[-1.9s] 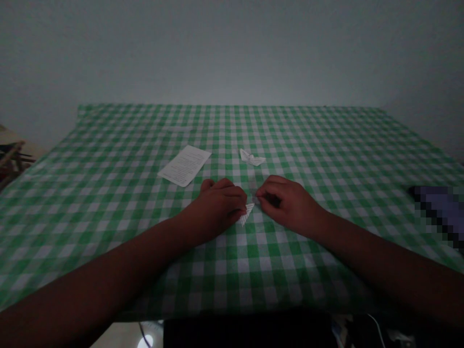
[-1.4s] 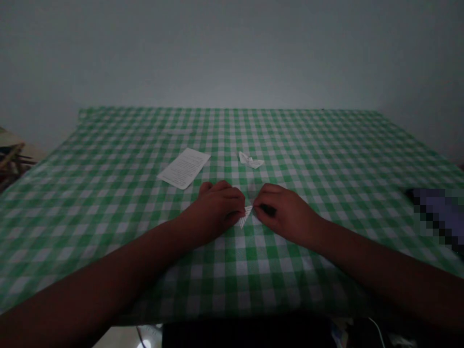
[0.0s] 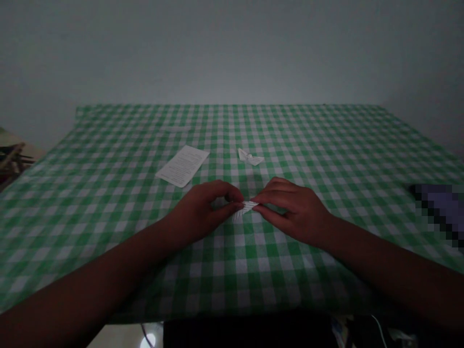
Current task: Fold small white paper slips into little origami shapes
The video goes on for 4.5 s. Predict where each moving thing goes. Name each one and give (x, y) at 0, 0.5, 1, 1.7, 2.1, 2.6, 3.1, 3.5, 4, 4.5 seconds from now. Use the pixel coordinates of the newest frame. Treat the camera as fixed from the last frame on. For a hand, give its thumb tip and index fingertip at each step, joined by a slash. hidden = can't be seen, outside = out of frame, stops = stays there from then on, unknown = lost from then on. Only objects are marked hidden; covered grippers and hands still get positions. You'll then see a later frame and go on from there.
left hand: (242, 205)/(240, 206) (241, 207)/(237, 203) (242, 205)/(237, 205) (241, 205)/(237, 206) (241, 207)/(237, 207) (243, 207)/(239, 207) (241, 205)/(240, 207) (239, 206)/(242, 207) (235, 218)/(244, 207) (244, 215)/(242, 208)
right hand: (257, 211)/(250, 210) (257, 210)/(251, 211) (256, 210)/(250, 210) (256, 212)/(254, 210) (256, 211)/(256, 211) (256, 209)/(255, 212) (252, 203)/(253, 209) (248, 208)/(250, 208) (246, 209)/(252, 206) (261, 198)/(259, 201)

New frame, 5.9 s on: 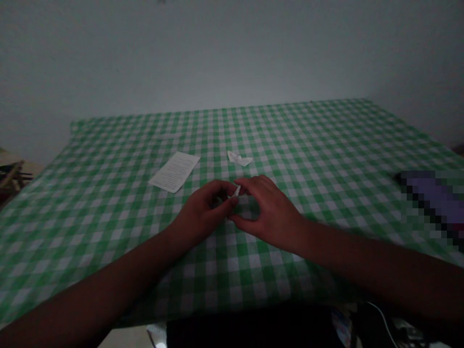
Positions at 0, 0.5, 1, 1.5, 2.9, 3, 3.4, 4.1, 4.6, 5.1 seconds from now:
small folded white paper slip: (236, 195) (236, 200) (235, 200) (235, 198) (236, 203) (236, 203) (236, 204) (240, 214) stops
left hand: (237, 200)/(237, 193) (235, 199)/(236, 195) (230, 201)/(235, 198) (227, 207)/(232, 193) (232, 213)/(234, 205) (232, 212)/(232, 203) (239, 211)/(239, 204) (236, 209)/(239, 210) (239, 211)/(239, 206) (240, 213)/(240, 213)
right hand: (233, 215)/(231, 190) (233, 217)/(232, 186) (237, 213)/(232, 193) (240, 214)/(234, 202) (238, 216)/(237, 210) (238, 214)/(239, 206) (238, 208)/(239, 198) (238, 206)/(241, 212) stops

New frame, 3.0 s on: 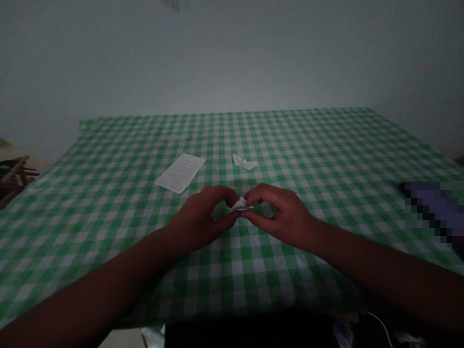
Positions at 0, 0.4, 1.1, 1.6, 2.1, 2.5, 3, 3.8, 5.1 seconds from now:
small folded white paper slip: (241, 205) (242, 206) (246, 216) (246, 211) (246, 214) (243, 205) (244, 206) (241, 210) (241, 212)
left hand: (237, 213)/(237, 204) (244, 213)/(244, 206) (242, 210)/(244, 211) (244, 213)/(244, 208) (245, 214)/(245, 214) (243, 205)/(242, 205) (241, 205)/(238, 209) (234, 207)/(234, 215) (236, 220)/(238, 220)
right hand: (243, 215)/(244, 208) (244, 210)/(245, 200) (244, 207)/(247, 214) (245, 207)/(247, 214) (244, 208)/(246, 217) (244, 204)/(244, 208) (245, 210)/(246, 214) (245, 209)/(242, 212) (261, 224)/(242, 215)

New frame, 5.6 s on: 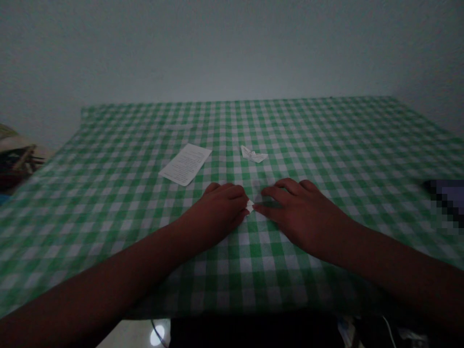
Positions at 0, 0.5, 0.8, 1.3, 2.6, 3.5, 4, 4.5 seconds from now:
left hand: (245, 212)/(248, 211) (246, 212)/(245, 211) (247, 211)/(247, 214) (248, 211)/(243, 213) (249, 211)/(248, 212) (235, 213)/(250, 215) (241, 209)/(249, 213) (241, 209)/(249, 210)
right hand: (273, 215)/(257, 208) (257, 208)/(253, 209) (252, 200)/(252, 203) (258, 209)/(256, 210) (256, 208)/(257, 204) (258, 203)/(259, 203) (256, 205)/(257, 203) (251, 212)/(254, 206)

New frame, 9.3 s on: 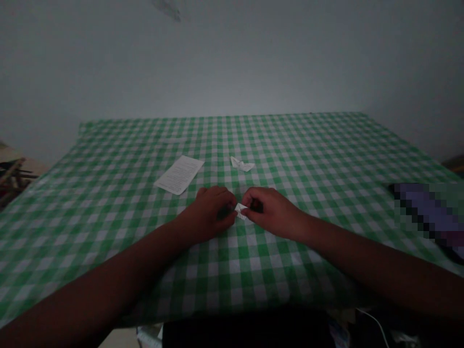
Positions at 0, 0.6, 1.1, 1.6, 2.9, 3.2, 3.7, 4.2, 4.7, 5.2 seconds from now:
small folded white paper slip: (240, 210) (240, 209) (241, 213) (240, 212) (240, 200) (241, 199) (241, 200) (240, 207) stops
left hand: (235, 214)/(234, 210) (239, 207)/(238, 213) (239, 209)/(237, 213) (238, 208)/(236, 214) (226, 200)/(239, 193) (230, 209)/(235, 200) (231, 209)/(235, 205) (233, 212)/(239, 207) (227, 213)/(233, 205) (228, 206)/(232, 202)
right hand: (243, 212)/(246, 211) (242, 209)/(241, 211) (242, 210)/(243, 212) (243, 210)/(244, 212) (248, 198)/(249, 199) (251, 198)/(249, 199) (251, 203)/(250, 202) (247, 211)/(243, 206) stops

